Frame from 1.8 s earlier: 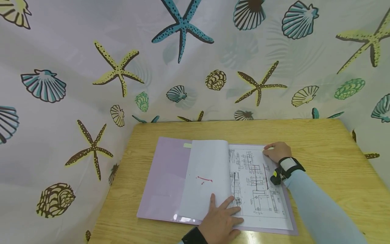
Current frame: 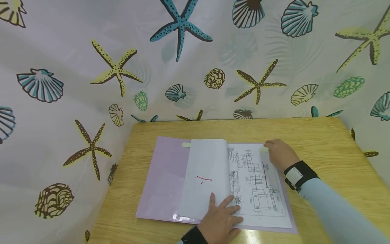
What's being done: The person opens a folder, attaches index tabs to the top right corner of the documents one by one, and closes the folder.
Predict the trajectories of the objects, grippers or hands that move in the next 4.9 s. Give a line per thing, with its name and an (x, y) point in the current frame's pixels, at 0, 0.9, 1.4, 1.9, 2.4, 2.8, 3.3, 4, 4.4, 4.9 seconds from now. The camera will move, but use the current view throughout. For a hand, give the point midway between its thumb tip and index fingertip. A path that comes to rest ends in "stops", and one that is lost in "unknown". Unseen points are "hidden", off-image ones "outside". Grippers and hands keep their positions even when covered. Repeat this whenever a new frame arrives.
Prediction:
right hand: (266, 146) (262, 153) (265, 154) (266, 153) (262, 153) (261, 155) (264, 162) (272, 192) (271, 194) (270, 195)

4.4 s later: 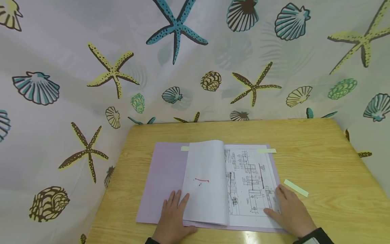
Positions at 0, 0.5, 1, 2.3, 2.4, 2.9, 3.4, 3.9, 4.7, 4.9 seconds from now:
technical drawing page: (253, 185) (253, 185) (253, 184) (253, 184) (255, 183) (253, 181) (255, 185) (255, 185) (251, 181) (241, 178)
left hand: (195, 206) (195, 206) (196, 208) (197, 209) (198, 209) (193, 204) (196, 204) (203, 208) (208, 208) (207, 207)
right hand: (267, 194) (266, 196) (264, 196) (266, 188) (268, 185) (268, 180) (266, 186) (266, 187) (267, 179) (249, 181)

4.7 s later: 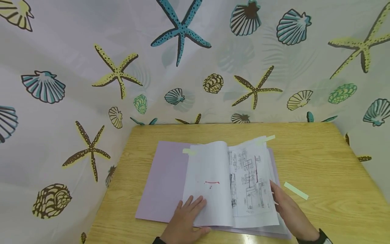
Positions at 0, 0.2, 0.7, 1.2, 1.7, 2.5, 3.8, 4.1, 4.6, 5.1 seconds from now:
technical drawing page: (252, 182) (242, 180) (206, 178) stops
pad of pale yellow index tabs: (296, 190) (296, 190) (296, 190) (296, 190) (296, 190) (296, 190) (294, 189) (293, 187) (293, 186) (250, 183)
left hand: (208, 209) (208, 208) (188, 197) (207, 196) (222, 205) (222, 207) (216, 202) (213, 197) (207, 188) (220, 179)
right hand: (267, 180) (250, 182) (220, 190) (219, 190) (218, 191) (223, 190) (295, 189) (296, 190) (292, 186) (253, 181)

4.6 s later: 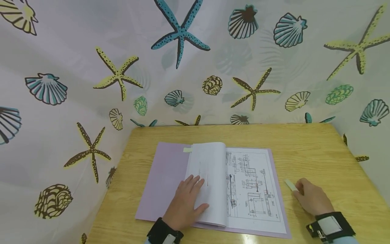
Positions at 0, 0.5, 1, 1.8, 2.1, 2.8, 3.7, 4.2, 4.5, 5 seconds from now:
pad of pale yellow index tabs: (292, 186) (249, 183) (232, 187) (233, 187) (234, 187) (235, 187) (244, 182) (289, 182) (293, 187) (291, 189)
pale yellow index tab: hidden hidden hidden (223, 189) (225, 189) (223, 187) (211, 183) (206, 184) stops
left hand: (207, 188) (219, 179) (227, 187) (229, 187) (228, 187) (223, 186) (211, 181) (206, 182) stops
right hand: (291, 186) (252, 180) (233, 181) (233, 182) (232, 182) (234, 181) (251, 177) (289, 176) (295, 182) (297, 189)

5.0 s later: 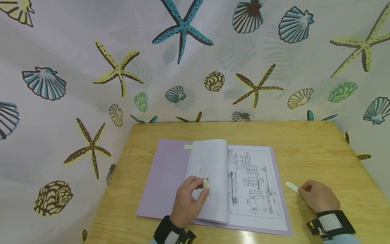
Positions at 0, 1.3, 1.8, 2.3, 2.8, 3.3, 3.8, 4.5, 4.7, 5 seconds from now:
pale yellow index tab: (207, 183) (237, 209) (236, 208) (254, 173) (263, 156) stops
left hand: (209, 182) (235, 207) (234, 202) (235, 201) (238, 208) (240, 211) stops
right hand: (298, 187) (240, 201) (239, 203) (256, 169) (263, 152) (261, 149) stops

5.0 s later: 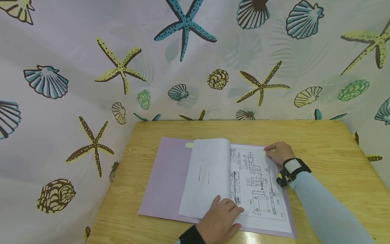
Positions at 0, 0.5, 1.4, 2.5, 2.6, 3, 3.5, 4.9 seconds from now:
pale yellow index tab: (267, 153) (267, 153) (266, 153) (275, 152) (275, 152) (274, 152) (275, 152) (267, 154)
left hand: (241, 213) (242, 213) (241, 213) (241, 222) stops

